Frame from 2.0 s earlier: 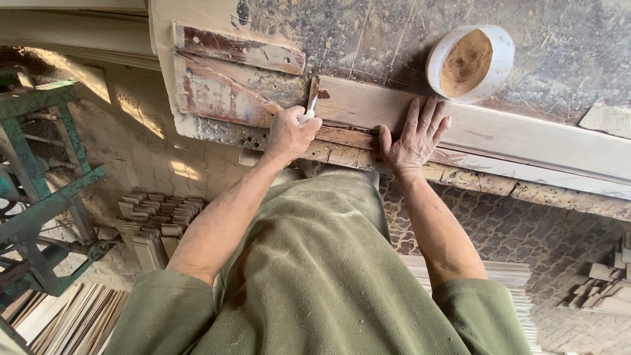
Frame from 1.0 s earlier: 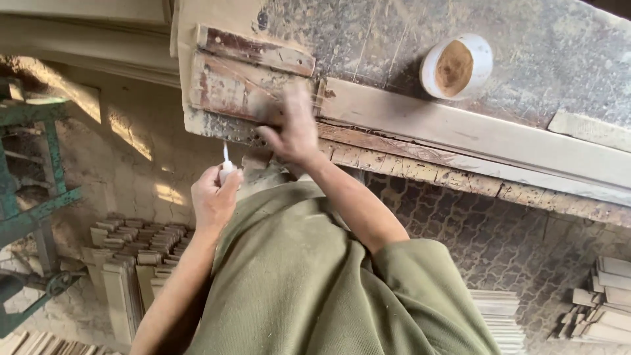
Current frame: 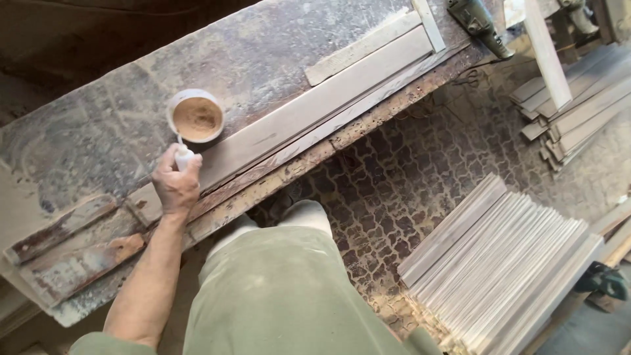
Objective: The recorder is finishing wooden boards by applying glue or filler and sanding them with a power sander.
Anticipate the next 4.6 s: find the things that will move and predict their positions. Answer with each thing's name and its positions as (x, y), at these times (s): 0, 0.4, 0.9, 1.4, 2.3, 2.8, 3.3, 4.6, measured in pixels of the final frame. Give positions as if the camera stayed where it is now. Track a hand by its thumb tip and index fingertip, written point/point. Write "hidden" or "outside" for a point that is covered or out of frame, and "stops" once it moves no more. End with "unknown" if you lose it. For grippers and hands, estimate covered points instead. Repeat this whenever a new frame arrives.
small white glue bottle: (183, 156) (195, 112) (285, 105) (460, 133) (457, 49) (439, 48) stops
white tub of sawdust filler: (196, 116) (199, 115) (289, 120) (447, 146) (537, 30) outside outside outside
left hand: (196, 158)/(186, 150) (205, 112)/(193, 105) (299, 113)/(291, 102) (464, 138)/(457, 135) (468, 51)/(455, 48) (448, 44)/(440, 51) stops
right hand: (334, 271)/(340, 270) (389, 224)/(392, 222) (357, 175)/(360, 165) (458, 150)/(458, 135) (550, 33)/(547, 25) outside outside (483, 3)/(486, 11)

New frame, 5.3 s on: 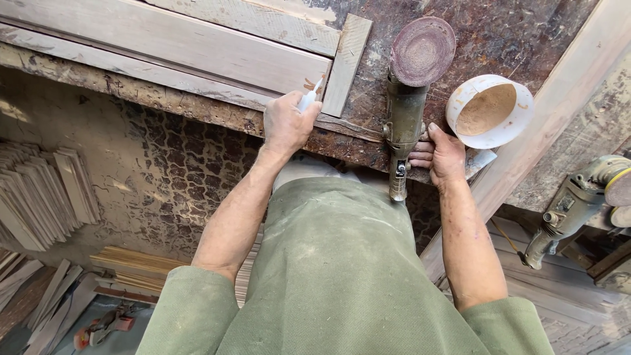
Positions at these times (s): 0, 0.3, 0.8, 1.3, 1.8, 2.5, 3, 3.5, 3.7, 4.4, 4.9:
small white glue bottle: (308, 100) (308, 98) (301, 98) (412, 176) (561, 194) (549, 180) stops
olive-green power disc sander: (408, 106) (408, 106) (408, 106) (408, 106) (408, 106) (408, 106) (353, 169) (145, 256) (177, 194) (212, 125) (259, 116)
left hand: (316, 105)/(304, 112) (317, 103)/(305, 111) (311, 105)/(298, 111) (408, 188)/(406, 168) (378, 183)/(373, 158) (326, 197)/(319, 185) (240, 252)/(235, 254) (216, 305)/(208, 302) (200, 242)/(181, 236) (228, 210)/(216, 195) (237, 177)/(237, 196)
right hand: (433, 125)/(428, 137) (433, 125)/(427, 138) (433, 125)/(427, 138) (407, 186)/(407, 172) (546, 184)/(574, 184) (419, 179)/(443, 164) (328, 171)/(347, 151) (147, 319)/(135, 292) (137, 254)/(146, 220) (174, 157)/(200, 133) (223, 135)/(247, 116)

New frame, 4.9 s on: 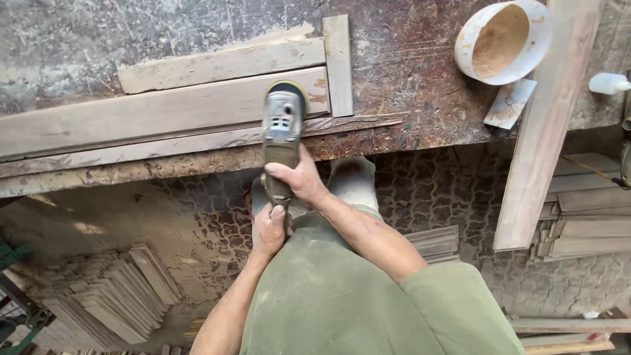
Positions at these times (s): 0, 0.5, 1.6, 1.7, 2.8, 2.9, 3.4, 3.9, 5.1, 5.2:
olive-green power disc sander: (282, 141) (312, 136) (292, 130) (308, 123) (284, 142) (297, 147) (163, 165) (276, 142) outside outside
left hand: (282, 204)/(288, 223) (299, 202)/(298, 219) (292, 195)/(294, 214) (299, 192)/(299, 209) (280, 208)/(277, 219) (284, 207)/(278, 218) (193, 223)/(196, 239) (251, 199)/(252, 207) outside outside
right hand: (257, 168)/(271, 145) (285, 165)/(297, 144) (269, 157)/(285, 135) (281, 151)/(295, 133) (258, 171)/(269, 154) (278, 168)/(286, 155) (149, 196)/(162, 171) (287, 149)/(283, 139) outside outside

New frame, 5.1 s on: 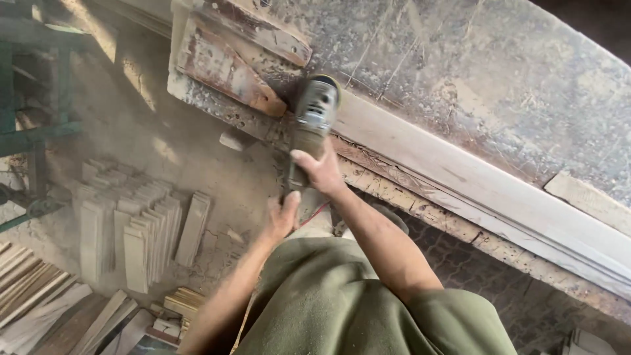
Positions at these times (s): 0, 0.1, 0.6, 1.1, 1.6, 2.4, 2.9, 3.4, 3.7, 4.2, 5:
olive-green power disc sander: (311, 133) (299, 125) (301, 134) (317, 142) (438, 191) (337, 162) (357, 180) (304, 156) (357, 194) (539, 307) outside
left hand: (298, 193)/(300, 224) (290, 189)/(292, 220) (292, 194)/(291, 224) (300, 203)/(297, 222) (406, 245)/(385, 255) (317, 217)/(313, 241) (329, 236)/(313, 249) (293, 218)/(292, 244) (340, 251)/(332, 274) (485, 344)/(464, 325) outside
right hand: (290, 157)/(303, 136) (281, 151)/(295, 129) (278, 162)/(289, 142) (292, 165)/(301, 149) (411, 207)/(411, 200) (311, 183)/(321, 163) (332, 198)/(339, 183) (283, 186)/(294, 165) (337, 217)/(346, 198) (521, 311)/(521, 298) outside

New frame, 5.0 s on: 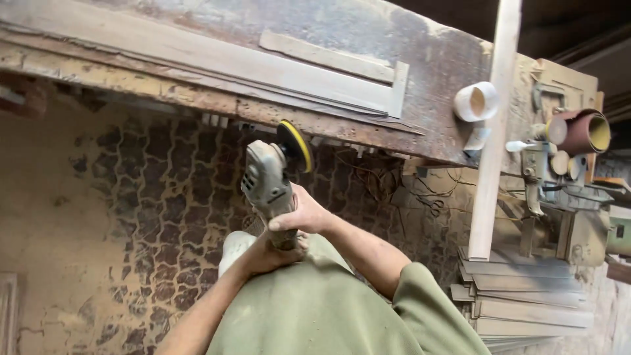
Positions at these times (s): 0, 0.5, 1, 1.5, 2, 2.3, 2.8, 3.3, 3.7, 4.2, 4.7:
small white glue bottle: (516, 146) (516, 146) (516, 146) (519, 147) (394, 122) (314, 130) (184, 169) (90, 81) (80, 52) (68, 42) (59, 32)
olive-green power disc sander: (274, 185) (414, 111) (437, 105) stops
left hand: (307, 256)/(304, 248) (297, 222)/(285, 226) (343, 179)/(330, 181) (319, 159)/(306, 166) (387, 140)/(376, 121) (329, 130)/(315, 120) (196, 164)/(188, 169) (100, 77)/(98, 86) (87, 49)/(84, 60) (68, 33)/(71, 48) (56, 22)/(61, 40)
right hand: (264, 236)/(257, 196) (403, 132)/(418, 121) (473, 124)/(480, 123) (511, 141)/(515, 140) (389, 122)/(392, 110) (322, 124)/(318, 101) (267, 78)/(267, 50) (216, 37)/(221, 25) (193, 20)/(199, 2) stops

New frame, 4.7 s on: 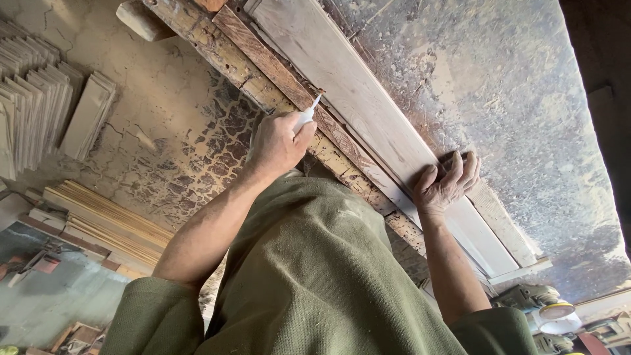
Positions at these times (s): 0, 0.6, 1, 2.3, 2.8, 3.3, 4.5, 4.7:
small white glue bottle: (305, 118) (305, 116) (324, 124) (257, 22) (259, 63) (241, 65) (468, 338) (507, 334)
left hand: (311, 123)/(301, 131) (311, 123)/(303, 130) (326, 130)/(322, 135) (272, 33)/(271, 34) (270, 68)/(263, 82) (258, 75)/(253, 85) (336, 215)/(338, 193) (367, 241)/(362, 223)
right hand: (430, 164)/(454, 149) (430, 164)/(454, 149) (430, 164)/(455, 149) (432, 166)/(455, 151) (429, 165)/(454, 149) (418, 155)/(438, 149) (463, 331)/(470, 339) (506, 329)/(513, 336)

